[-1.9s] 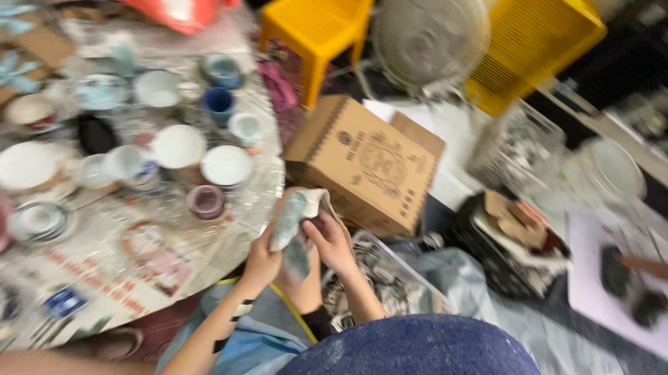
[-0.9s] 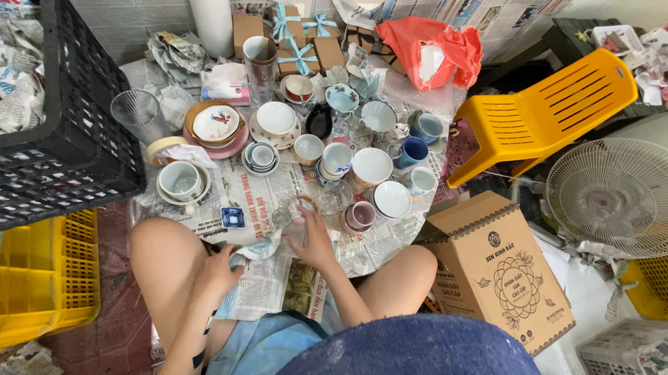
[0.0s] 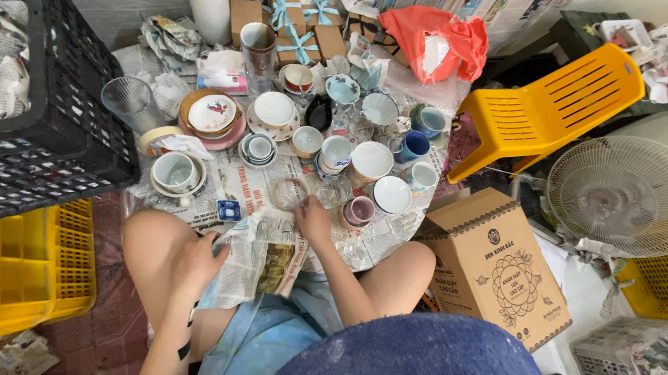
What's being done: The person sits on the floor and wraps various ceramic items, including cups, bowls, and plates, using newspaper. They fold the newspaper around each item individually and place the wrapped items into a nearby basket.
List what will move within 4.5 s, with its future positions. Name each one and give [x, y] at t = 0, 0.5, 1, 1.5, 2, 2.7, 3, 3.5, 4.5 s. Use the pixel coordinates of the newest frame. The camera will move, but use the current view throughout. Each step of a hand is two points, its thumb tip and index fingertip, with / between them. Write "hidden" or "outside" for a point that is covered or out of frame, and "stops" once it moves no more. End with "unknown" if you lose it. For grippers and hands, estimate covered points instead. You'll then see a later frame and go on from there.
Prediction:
newspaper sheet with blue strip: [254, 258] [255, 258] [254, 247] [275, 240] [265, 233] [262, 230] [252, 229] stops
thin roll of clear tape: [289, 194] [280, 181] stops
left hand: [228, 248]/[217, 237] [221, 237]/[220, 234] [213, 224]/[216, 219] [240, 231]/[257, 229] [219, 241]/[230, 233] [207, 233]/[215, 225] [289, 251]/[289, 236] [296, 244]/[285, 225] [294, 240]/[287, 226]
right hand: [297, 209]/[307, 202] [283, 266]/[278, 254] [291, 240]/[288, 234] [307, 224]/[299, 226] [302, 236]/[306, 244] [296, 242]/[318, 225] [294, 242]/[320, 224] [308, 237]/[321, 223] [312, 234]/[313, 227]

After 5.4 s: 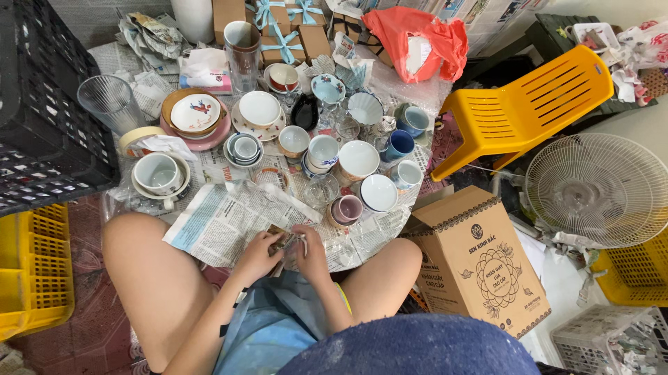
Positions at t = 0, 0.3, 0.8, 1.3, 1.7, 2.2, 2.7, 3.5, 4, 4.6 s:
newspaper sheet with blue strip: [240, 224] [240, 225] [259, 213] [250, 216] [250, 216] [250, 219] [257, 220] [252, 223] [253, 221] [252, 218]
left hand: [283, 252]/[281, 235] [283, 252]/[280, 243] [275, 274]/[275, 246] [263, 246]/[261, 243] [264, 249]/[260, 246] [275, 262]/[274, 245] [266, 260]/[271, 242] [260, 257]/[258, 238] [264, 247]/[254, 236] [266, 229]/[256, 229]
right hand: [301, 244]/[296, 228] [294, 246]/[280, 230] [286, 261]/[282, 241] [286, 256]/[284, 242] [292, 246]/[291, 243] [287, 240]/[289, 239] [301, 238]/[305, 238] [289, 255]/[288, 235] [293, 241]/[293, 232] [278, 251]/[284, 226]

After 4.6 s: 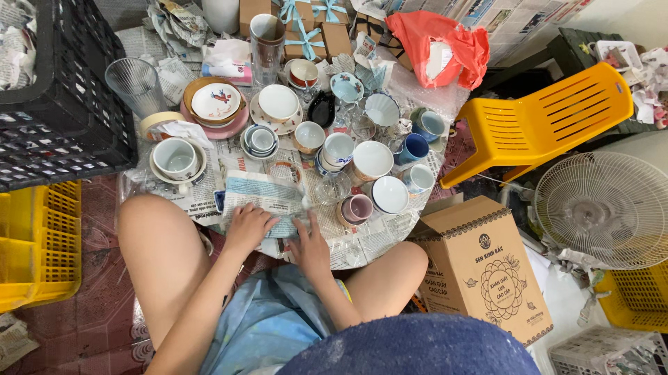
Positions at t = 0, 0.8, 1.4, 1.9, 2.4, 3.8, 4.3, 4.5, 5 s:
newspaper sheet with blue strip: [265, 208] [277, 221] [281, 220] [282, 220] [282, 221] [287, 221] stops
left hand: [277, 221]/[267, 220] [280, 250]/[275, 227] [280, 249]/[282, 230] [281, 238]/[272, 225] [276, 219]/[269, 221] [286, 220]/[278, 215] [295, 240]/[290, 222] stops
right hand: [288, 244]/[296, 219] [299, 251]/[308, 232] [284, 253]/[290, 230] [282, 245]/[294, 231] [291, 228]/[296, 227] [303, 209]/[308, 217] [302, 210]/[307, 219] [299, 223]/[301, 220] [300, 218]/[303, 220]

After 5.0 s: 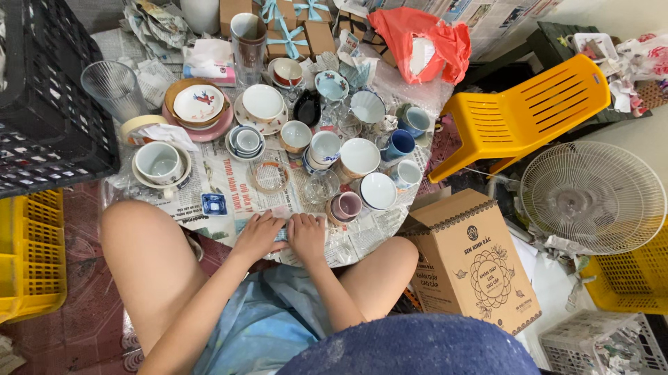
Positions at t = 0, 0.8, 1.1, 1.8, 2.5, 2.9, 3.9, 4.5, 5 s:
newspaper sheet with blue strip: [278, 229] [284, 232] [291, 238] [307, 238] [300, 253] [297, 251] [298, 248] [297, 258] [287, 246]
left hand: [285, 247]/[282, 223] [283, 243]/[280, 220] [287, 241]/[281, 224] [294, 252]/[291, 235] [295, 265]/[293, 245] [287, 263]/[288, 244] [286, 262]/[292, 242] [288, 266]/[296, 249] [284, 258]/[296, 246]
right hand: [291, 221]/[294, 223] [287, 236]/[292, 226] [301, 248]/[298, 231] [324, 255]/[340, 240] [318, 249]/[325, 244] [315, 254]/[318, 246] [305, 261]/[311, 256] [310, 267]/[308, 252] [301, 266]/[301, 252]

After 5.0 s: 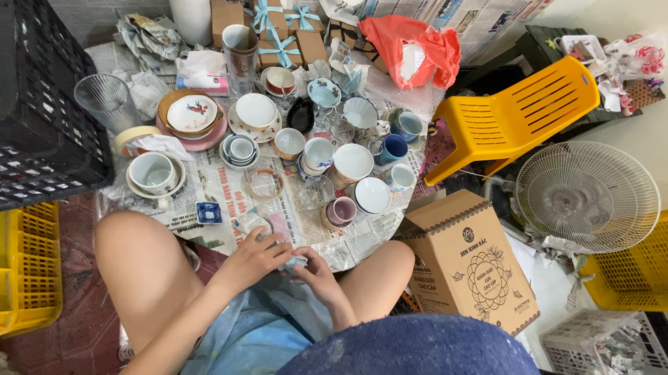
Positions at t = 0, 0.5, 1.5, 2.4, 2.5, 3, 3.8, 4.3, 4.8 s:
newspaper sheet with blue strip: [280, 250] [275, 238] [286, 261] [294, 249] [289, 246] [275, 256] [262, 269] [253, 261] [241, 245]
left hand: [276, 262]/[288, 250] [279, 239]/[291, 238] [297, 287]/[293, 266] [289, 267]/[280, 246] [283, 263]/[272, 247] [280, 262]/[271, 221] [252, 244]/[273, 253] [259, 248]/[262, 245] [246, 239]/[239, 218]
right hand: [294, 269]/[294, 255] [286, 258]/[290, 253] [276, 259]/[271, 257] [295, 247]/[293, 232] [296, 241]/[293, 232] [284, 251]/[276, 244] [283, 260]/[272, 248] [273, 249]/[268, 235] [282, 196]/[284, 195]

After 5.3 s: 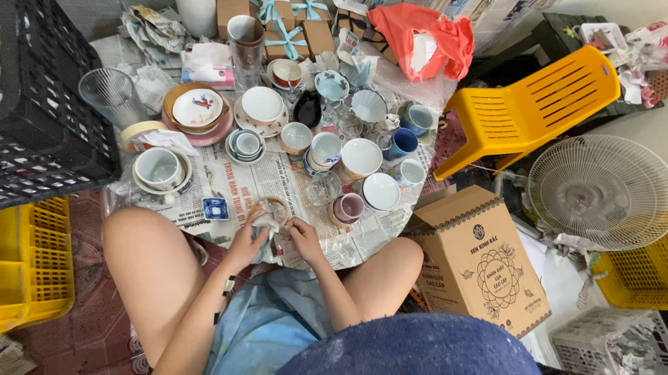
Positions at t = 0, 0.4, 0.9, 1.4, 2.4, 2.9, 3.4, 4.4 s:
newspaper sheet with blue strip: [261, 235] [257, 239] [266, 237] [283, 246] [279, 246] [271, 247] [265, 247] [271, 253]
thin roll of clear tape: [271, 214] [269, 225] [274, 225] [272, 223] [268, 220] [275, 226] stops
left hand: [269, 231]/[264, 211] [267, 237]/[263, 213] [271, 241]/[269, 218] [286, 253]/[292, 229] [283, 240]/[280, 222] [276, 232]/[271, 215] [272, 232]/[269, 219] [271, 242]/[270, 222]
right hand: [287, 227]/[286, 232] [309, 239]/[309, 239] [288, 241]/[294, 234] [299, 233]/[298, 230] [308, 228]/[307, 230] [315, 231]/[313, 232] [341, 238]/[339, 238] [295, 228]/[297, 225]

